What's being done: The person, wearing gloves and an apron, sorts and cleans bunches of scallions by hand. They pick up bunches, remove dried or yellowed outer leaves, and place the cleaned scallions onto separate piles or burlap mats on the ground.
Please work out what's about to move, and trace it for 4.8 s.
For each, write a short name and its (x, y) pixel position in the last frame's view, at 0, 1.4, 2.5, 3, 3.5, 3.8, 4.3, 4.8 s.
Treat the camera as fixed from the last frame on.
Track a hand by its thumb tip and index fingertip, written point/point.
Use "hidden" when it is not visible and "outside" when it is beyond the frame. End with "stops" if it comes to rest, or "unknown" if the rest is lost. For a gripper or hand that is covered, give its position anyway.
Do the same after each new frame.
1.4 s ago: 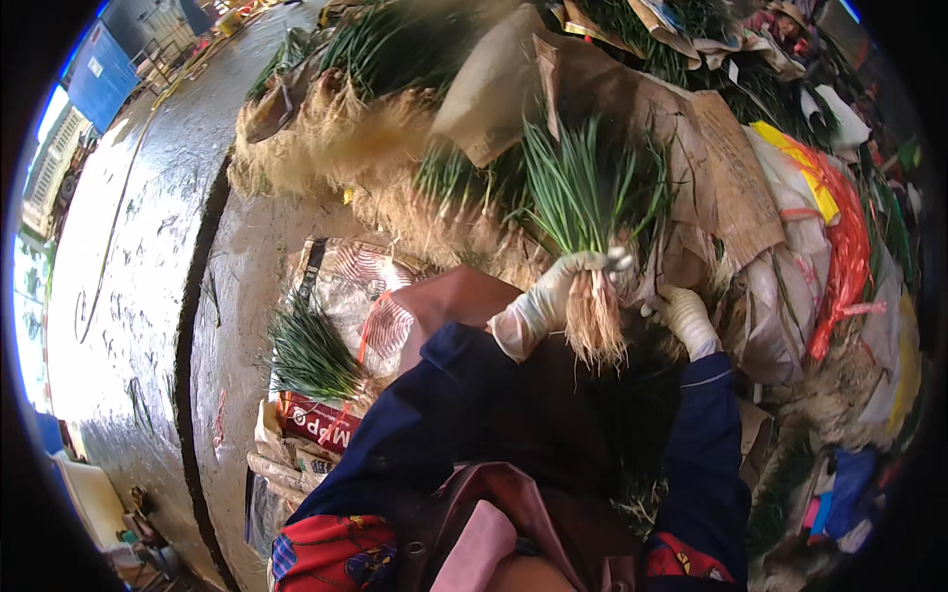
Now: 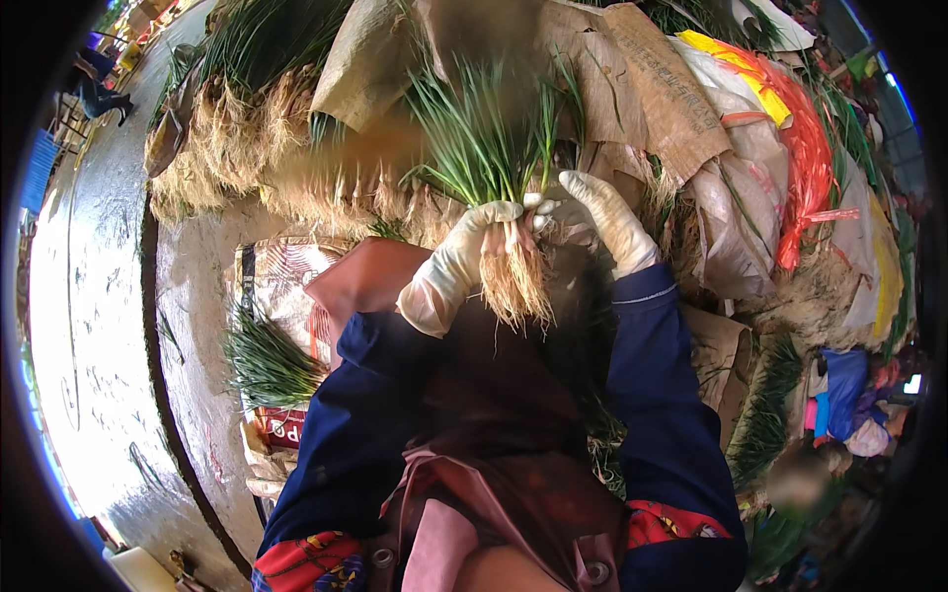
large bunch of scallions: (496, 181) (499, 181) (504, 180) (518, 176) (552, 239) (553, 234) (592, 273) (542, 272)
left hand: (508, 209)/(536, 199) (523, 204)/(540, 203) (515, 207)/(534, 210) (542, 207)/(566, 195) (575, 332)/(578, 319) (532, 329)/(537, 303) (521, 351)/(524, 326) (482, 358)/(483, 336)
right hand: (567, 179)/(554, 187) (553, 185)/(556, 183) (583, 159)/(554, 140) (662, 198)/(659, 195) (586, 274)/(573, 260) (663, 294)/(668, 275) (687, 271)/(691, 250) (651, 290)/(661, 247)

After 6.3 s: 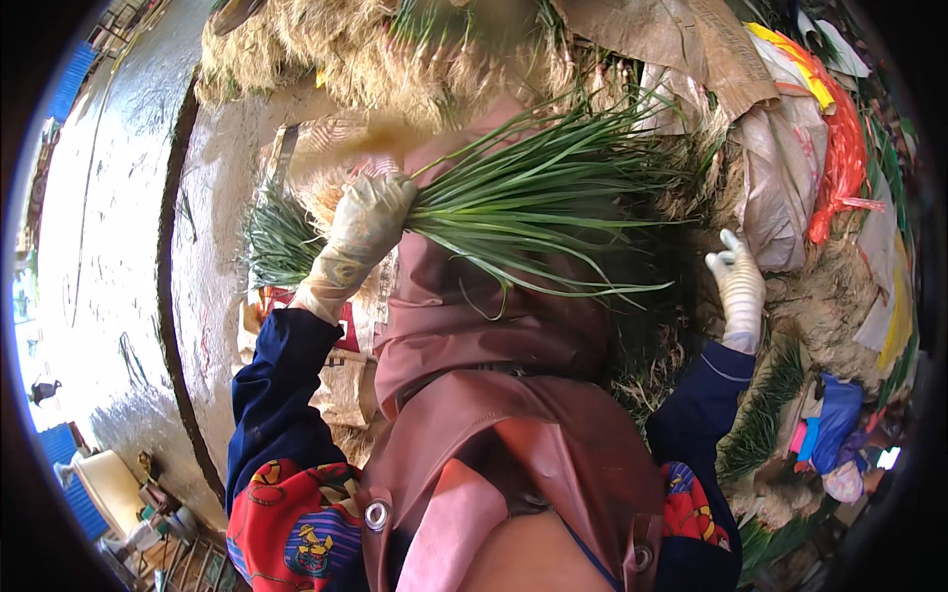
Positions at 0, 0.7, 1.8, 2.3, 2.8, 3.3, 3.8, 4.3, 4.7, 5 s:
large bunch of scallions: (489, 204) (474, 209) (306, 265) stops
brown woven sack with red print: (681, 41) (681, 41) (681, 41) (681, 41) (681, 41) (704, 22) (685, 30) outside (195, 227) (256, 391)
left hand: (397, 202)/(398, 195) (383, 218)/(384, 211) (328, 259)/(334, 258) (341, 277)/(312, 280) (355, 205)/(336, 190) (429, 118)/(422, 95) (536, 138)/(538, 115) (401, 113)/(428, 94) (287, 234)/(288, 217) (309, 437)/(306, 427)
right hand: (710, 255)/(718, 236) (597, 238)/(604, 231) (636, 164)/(628, 180) (609, 182)/(602, 208) (684, 78)/(709, 51) (833, 75)/(841, 78) (636, 67)/(663, 14) outside (333, 278)/(293, 271) (336, 304)/(297, 296)

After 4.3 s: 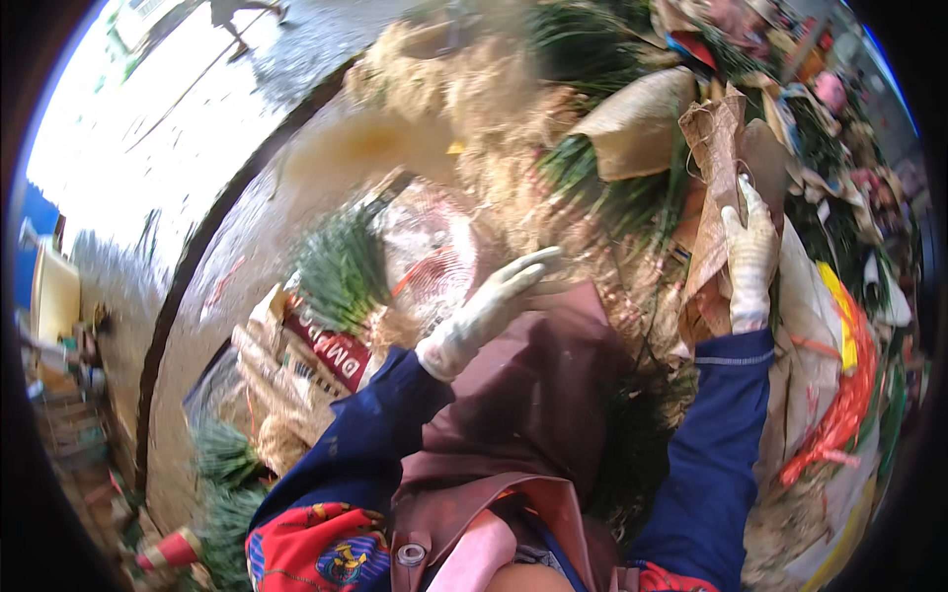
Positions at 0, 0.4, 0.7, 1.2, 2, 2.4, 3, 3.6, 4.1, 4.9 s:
brown woven sack with red print: (720, 207) (348, 231) (254, 357) (326, 350) stops
pale beige woven sack: (637, 126) (637, 126) (637, 126) (637, 126) (717, 152) (744, 160) (807, 225) (643, 158) stops
loose heap of scallions: hidden hidden hidden hidden (629, 196) (629, 196) (629, 196) (742, 266) (735, 249) (727, 257)
left hand: (543, 266)/(566, 258) (396, 286)/(404, 272) (277, 420)/(278, 410) (409, 246)/(393, 203) (606, 98)/(612, 109) (637, 90)/(646, 98) (648, 164)/(651, 160) (671, 263)/(665, 227) (693, 287)/(704, 245) (645, 265)/(648, 250)
right hand: (734, 217)/(745, 188) (411, 346)/(385, 320) (400, 366)/(375, 339) (727, 286)/(717, 279) (803, 220)/(798, 226) (842, 243)/(839, 246) (770, 317)/(799, 316) (758, 323)/(781, 304) (732, 318)/(735, 302) (688, 303)/(712, 297)

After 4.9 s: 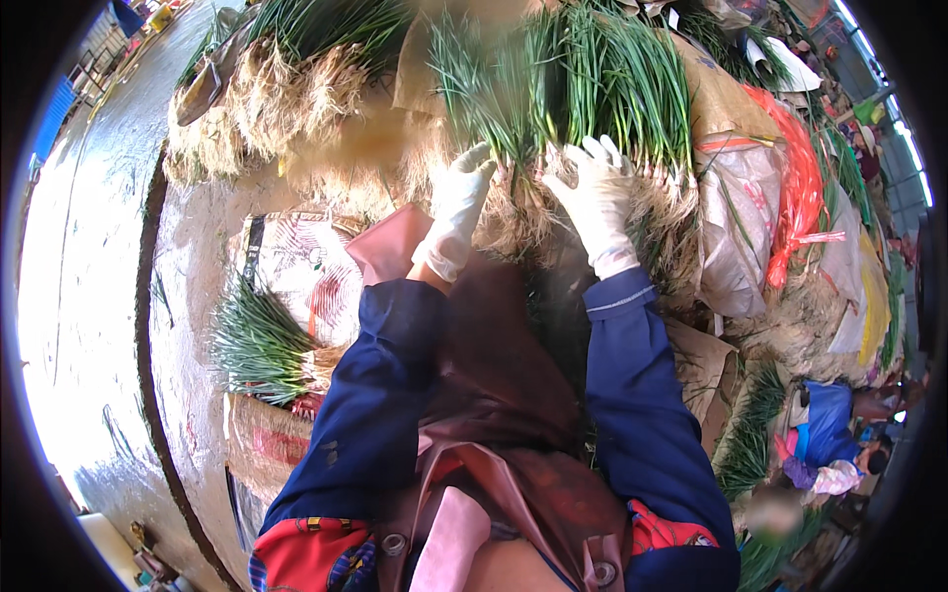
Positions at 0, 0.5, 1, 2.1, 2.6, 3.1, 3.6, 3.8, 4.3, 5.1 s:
small bunch of scallions: hidden hidden (537, 176) (521, 189) (528, 194) (525, 219) (546, 223) (534, 219) (519, 219) (466, 201)
left hand: (491, 162)/(487, 145) (523, 188)/(519, 199) (547, 219)/(550, 224) (541, 231)/(546, 239) (516, 235)/(532, 238) (532, 261)/(539, 266) (540, 268)/(556, 280) (540, 268)/(554, 282) (521, 269)/(539, 285) (507, 206)/(512, 216)
right hand: (555, 172)/(577, 152) (538, 220)/(548, 223) (575, 208)/(570, 192) (554, 292)/(563, 284) (527, 191)/(538, 168) (551, 216)/(553, 227) (563, 235)/(526, 245) (535, 223)/(520, 229) (561, 211)/(558, 222) (503, 237)/(518, 236)

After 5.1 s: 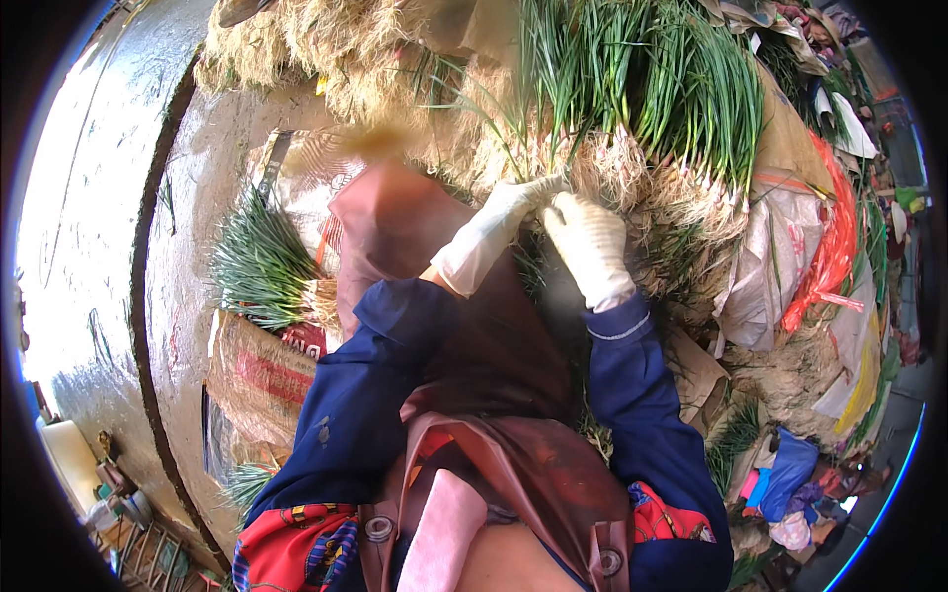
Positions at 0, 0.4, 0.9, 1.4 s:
small bunch of scallions: (515, 160) (494, 162) (478, 119) (495, 119)
left hand: (558, 176)/(559, 187) (536, 193)/(539, 202) (506, 134)/(513, 144) (528, 155)/(528, 162)
right hand: (547, 207)/(562, 209) (536, 171)/(544, 168) (586, 203)/(586, 217) (528, 164)/(517, 175)

